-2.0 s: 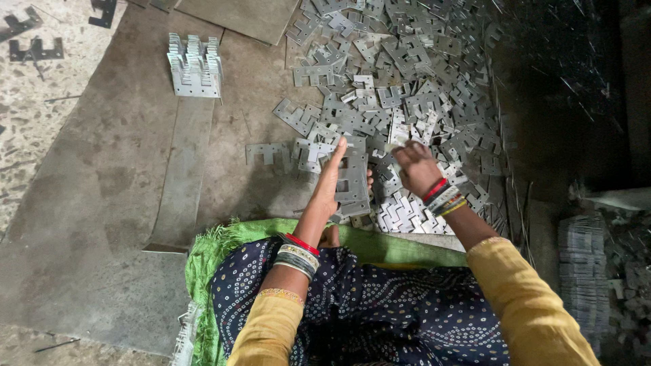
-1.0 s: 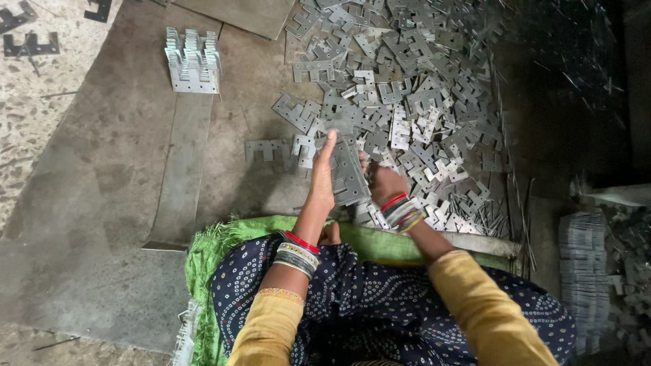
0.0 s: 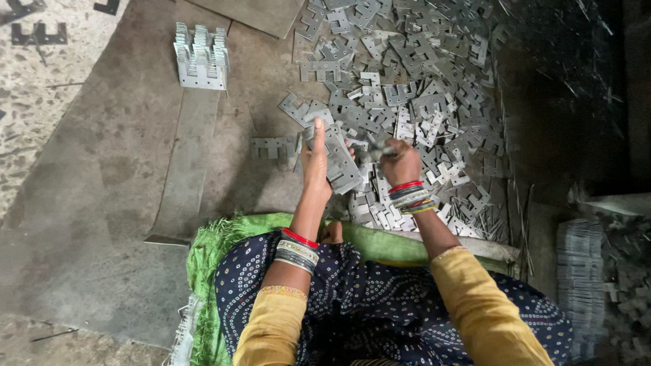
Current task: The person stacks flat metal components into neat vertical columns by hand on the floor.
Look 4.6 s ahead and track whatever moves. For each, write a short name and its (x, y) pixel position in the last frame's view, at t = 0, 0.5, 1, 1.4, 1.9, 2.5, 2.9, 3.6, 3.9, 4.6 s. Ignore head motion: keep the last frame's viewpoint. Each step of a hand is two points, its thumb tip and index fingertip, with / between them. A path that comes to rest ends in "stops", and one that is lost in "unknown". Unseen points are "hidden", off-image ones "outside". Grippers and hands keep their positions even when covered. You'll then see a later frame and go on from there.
left hand: (320, 121)/(334, 132) (304, 121)/(341, 135) (321, 125)/(330, 128) (331, 128)/(341, 130) (326, 124)/(317, 123) (334, 132)/(335, 129) (316, 123)/(313, 132) (330, 127)/(316, 130) (324, 126)/(339, 127) (334, 131)/(323, 126)
right hand: (382, 150)/(382, 142) (364, 172)/(350, 158) (403, 133)/(397, 124) (362, 164)/(354, 150) (383, 144)/(382, 138) (347, 158)/(342, 140) (378, 137)/(377, 121) (379, 144)/(378, 137) (374, 137)/(382, 119) (364, 136)/(362, 132)

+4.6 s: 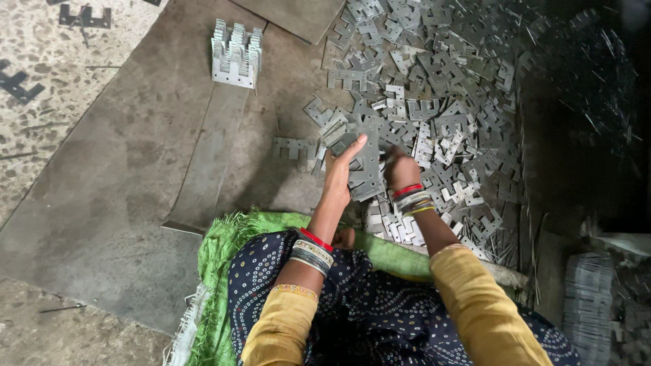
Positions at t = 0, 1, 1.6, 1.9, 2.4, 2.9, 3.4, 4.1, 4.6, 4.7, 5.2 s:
bunch of E-shaped metal plates: (358, 159) (358, 153) (343, 144) (315, 135) (252, 146) (208, 168) (199, 162) (228, 119) hidden hidden hidden
left hand: (362, 141)/(349, 135) (370, 147)/(357, 133) (350, 126)/(332, 118) (327, 121)/(296, 101) (230, 159)/(231, 121) (181, 149)/(192, 151) (120, 144)/(162, 118) (216, 132)/(224, 101) (277, 101)/(283, 81) (301, 118)/(305, 115) (298, 128)/(299, 124)
right hand: (387, 150)/(385, 145) (431, 154)/(429, 134) (400, 116)/(396, 106) outside (265, 164)/(264, 120) (224, 178)/(223, 136) (218, 182)/(203, 133) (303, 170)/(304, 140) (398, 168)/(405, 148) (368, 161)/(371, 143) (375, 136)/(368, 123)

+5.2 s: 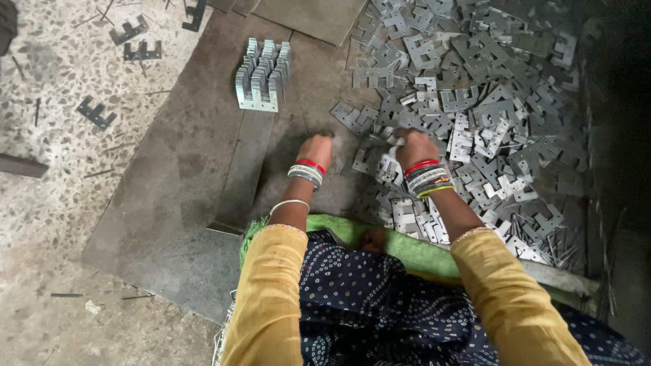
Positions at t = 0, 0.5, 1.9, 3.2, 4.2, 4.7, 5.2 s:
bunch of E-shaped metal plates: hidden (354, 138) (371, 142) (360, 126) (357, 126) (351, 124) (358, 127)
left hand: (328, 145)/(330, 141) (353, 134)/(349, 118) (357, 107)/(370, 113) (357, 107)/(364, 101) (332, 94)/(372, 109) (322, 98)/(356, 107) (323, 94)/(364, 109)
right hand: (403, 148)/(396, 135) (379, 163)/(375, 146) (417, 147)/(415, 127) (415, 158)/(410, 147) (387, 120)/(393, 89) (390, 159)/(388, 135) (395, 126)/(401, 118)

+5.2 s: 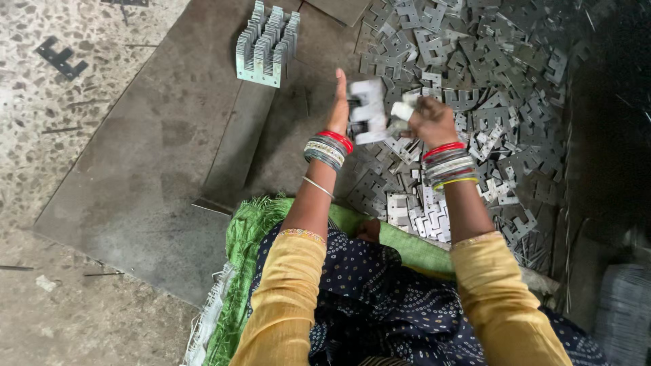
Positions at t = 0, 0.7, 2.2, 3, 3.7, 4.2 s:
left hand: (336, 71)/(373, 93) (350, 75)/(367, 91) (324, 68)/(373, 85) (352, 71)/(358, 65) (345, 70)/(351, 65) (346, 64)/(384, 82)
right hand: (403, 116)/(408, 108) (405, 132)/(409, 114) (372, 162)/(379, 149) (400, 156)/(395, 146) (441, 119)/(437, 106) (400, 181)/(390, 164)

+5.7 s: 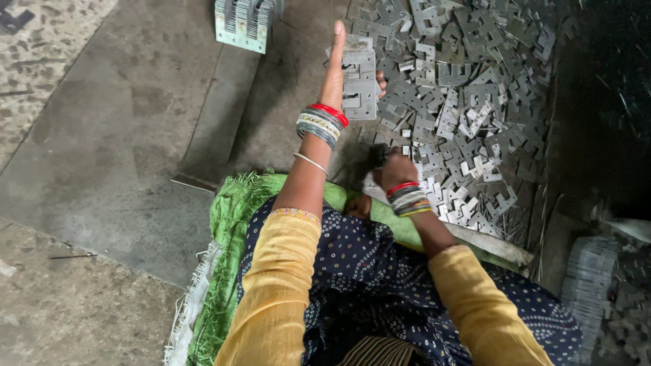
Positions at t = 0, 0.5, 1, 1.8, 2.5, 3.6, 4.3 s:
bunch of E-shaped metal plates: (358, 79) (368, 89) (361, 87) (357, 85) (354, 78) (342, 74) (345, 74)
left hand: (333, 27)/(372, 55) (359, 39)/(372, 45) (357, 41)/(375, 61) (331, 34)/(358, 41) (334, 25)/(368, 55) (329, 23)/(347, 45) (322, 25)/(353, 50)
right hand: (383, 166)/(393, 160) (420, 107)/(420, 94) (402, 127)/(405, 110) (352, 161)/(348, 151) (394, 83)/(404, 72) (423, 71)/(419, 59) (410, 94)/(416, 88)

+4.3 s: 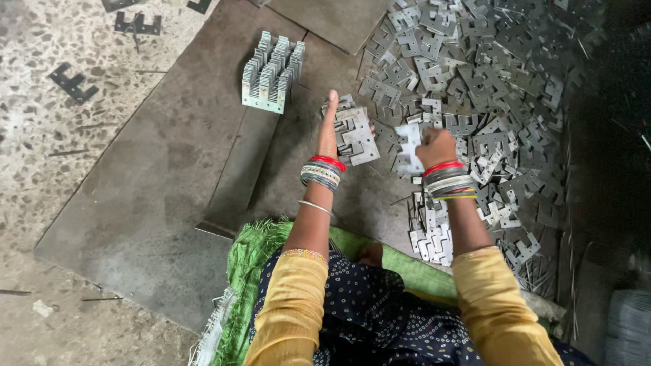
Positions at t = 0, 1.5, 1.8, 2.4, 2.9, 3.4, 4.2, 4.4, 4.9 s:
bunch of E-shaped metal plates: (352, 131) (336, 128) (334, 126) (335, 125) (346, 129) (337, 117) (374, 182) (368, 181) (353, 174)
left hand: (329, 93)/(359, 110) (317, 91)/(342, 104) (309, 89)/(335, 101) (309, 87)/(336, 102) (322, 92)/(334, 94) (338, 98)/(339, 95) (356, 186)/(367, 162) (358, 191)/(361, 165) (330, 126)/(347, 141)
right hand: (416, 143)/(421, 137) (357, 118)/(361, 105) (351, 177)/(349, 159) (403, 209)/(396, 194) (397, 129)/(395, 102) (333, 145)/(334, 129) (369, 193)/(394, 160) (367, 191)/(375, 157) (355, 188)/(379, 150)

